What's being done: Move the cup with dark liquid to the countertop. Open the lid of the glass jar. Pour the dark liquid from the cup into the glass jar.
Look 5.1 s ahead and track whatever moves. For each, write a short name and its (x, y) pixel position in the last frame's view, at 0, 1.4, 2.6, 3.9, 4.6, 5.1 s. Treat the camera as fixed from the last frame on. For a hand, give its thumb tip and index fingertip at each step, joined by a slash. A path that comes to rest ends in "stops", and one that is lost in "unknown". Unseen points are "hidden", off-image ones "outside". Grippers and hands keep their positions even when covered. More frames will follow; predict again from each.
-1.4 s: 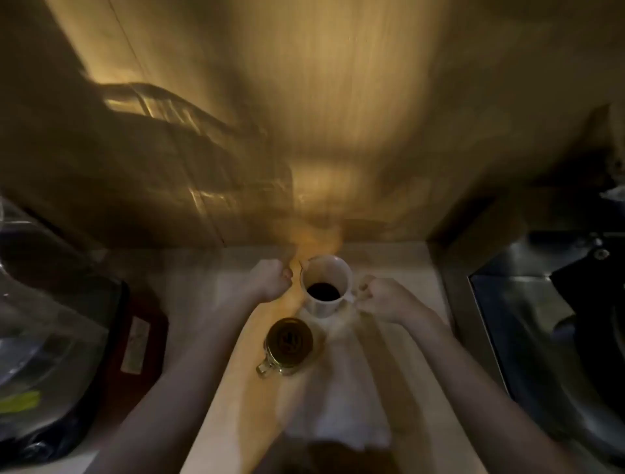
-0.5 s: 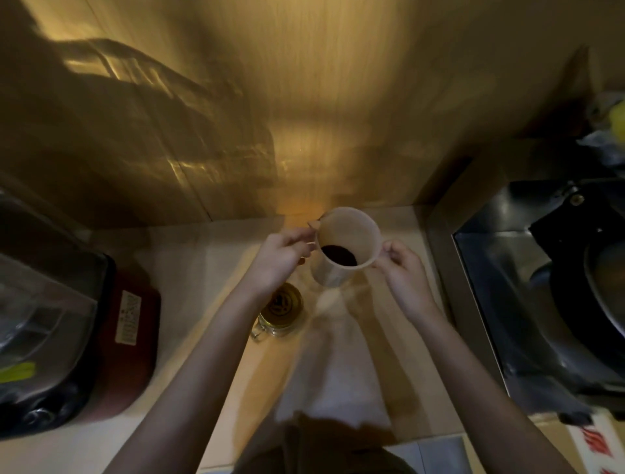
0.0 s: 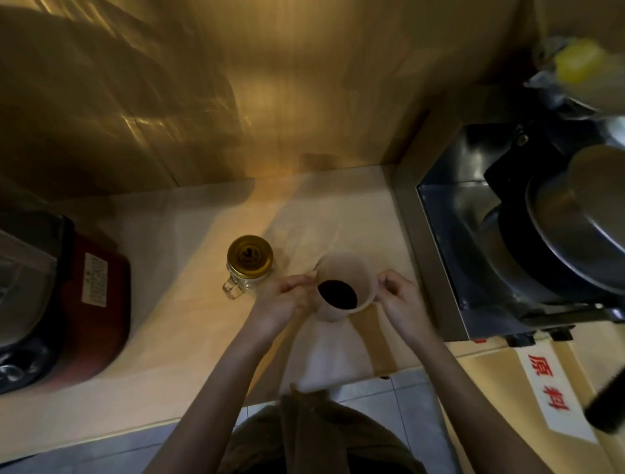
translucent plastic measuring cup: (343, 285) (339, 308) (339, 308) (333, 295) (332, 262) (331, 224)
gold metal jar lid: (250, 255) (246, 255) (293, 250) (287, 260) stops
left hand: (307, 288)/(321, 279) (264, 286)/(224, 249) (266, 284)/(229, 251) (250, 281)/(217, 255) (223, 269)/(244, 282) (220, 251)/(212, 276)
right hand: (370, 284)/(375, 298) (235, 279)/(222, 228) (297, 268)/(295, 235) (365, 289)/(358, 311) (362, 245)/(364, 272) (356, 173)/(358, 213)

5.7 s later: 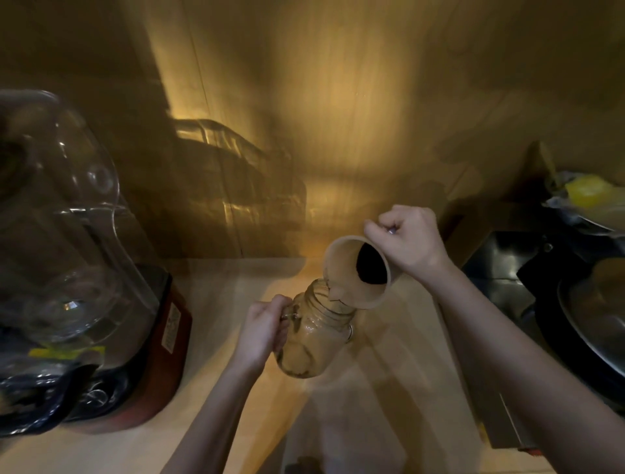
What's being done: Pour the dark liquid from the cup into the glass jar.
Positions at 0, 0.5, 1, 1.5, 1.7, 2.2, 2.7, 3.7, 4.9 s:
translucent plastic measuring cup: (360, 270) (360, 244) (362, 223) (360, 219) (359, 213) (359, 206) (358, 194) (355, 179) (355, 166)
glass jar with handle: (314, 329) (331, 310) (331, 287) (331, 287) (331, 288) (332, 285) (332, 284) (332, 281) (332, 276)
left hand: (290, 297)/(286, 324) (309, 279)/(305, 312) (307, 254)/(302, 289) (307, 254)/(304, 288) (308, 253)/(303, 289) (309, 253)/(305, 287) (305, 255)/(303, 283) (305, 252)/(305, 281) (304, 247)/(300, 277)
right hand: (368, 217)/(395, 242) (370, 195)/(391, 220) (371, 171)/(390, 196) (363, 174)/(381, 199) (364, 172)/(382, 196) (357, 169)/(376, 191) (351, 168)/(369, 189) (348, 165)/(367, 188) (340, 160)/(358, 186)

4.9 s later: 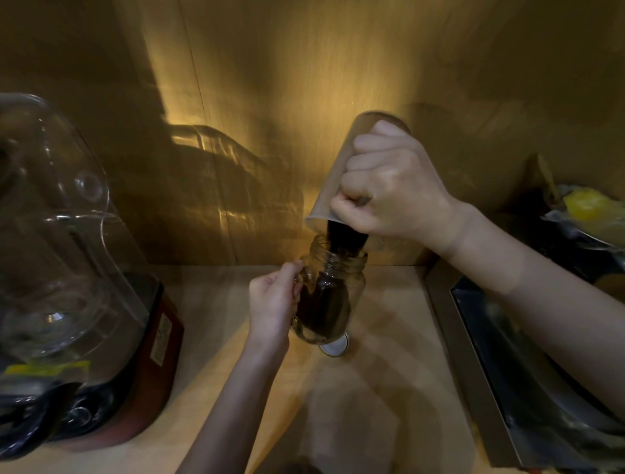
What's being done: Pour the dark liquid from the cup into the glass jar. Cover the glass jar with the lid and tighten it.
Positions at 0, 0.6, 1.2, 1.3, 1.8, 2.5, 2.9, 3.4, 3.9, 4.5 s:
translucent plastic measuring cup: (355, 177) (356, 172) (357, 166) (356, 169) (356, 176) (362, 239) (336, 266) (319, 281) stops
glass jar with handle: (330, 291) (330, 291) (331, 287) (331, 287) (330, 290) (304, 310) (303, 305) (303, 341) (305, 346) (301, 352)
left hand: (301, 260)/(297, 292) (300, 259)/(298, 292) (300, 256)/(298, 286) (301, 257)/(299, 287) (300, 260)/(297, 290) (255, 284)/(272, 301) (266, 293)/(274, 299) (276, 332)/(283, 344) (277, 337)/(282, 350) (265, 337)/(279, 343)
right hand: (341, 171)/(359, 199) (339, 171)/(362, 198) (335, 173)/(359, 200) (335, 174)/(360, 201) (341, 180)/(365, 207) (380, 209)/(390, 235) (363, 259)/(367, 266) (342, 274)/(342, 289) (346, 319)/(349, 314) (330, 352)/(338, 314)

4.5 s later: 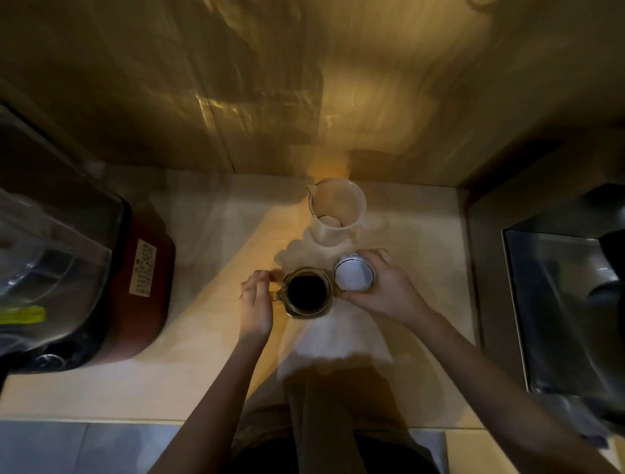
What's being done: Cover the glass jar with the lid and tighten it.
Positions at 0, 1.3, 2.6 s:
gold metal jar lid: (353, 274) (311, 284) (315, 289)
left hand: (265, 274)/(282, 282) (321, 320)/(300, 265) (322, 323)/(302, 266)
right hand: (341, 295)/(354, 250) (287, 300)/(313, 260) (308, 300)/(321, 258)

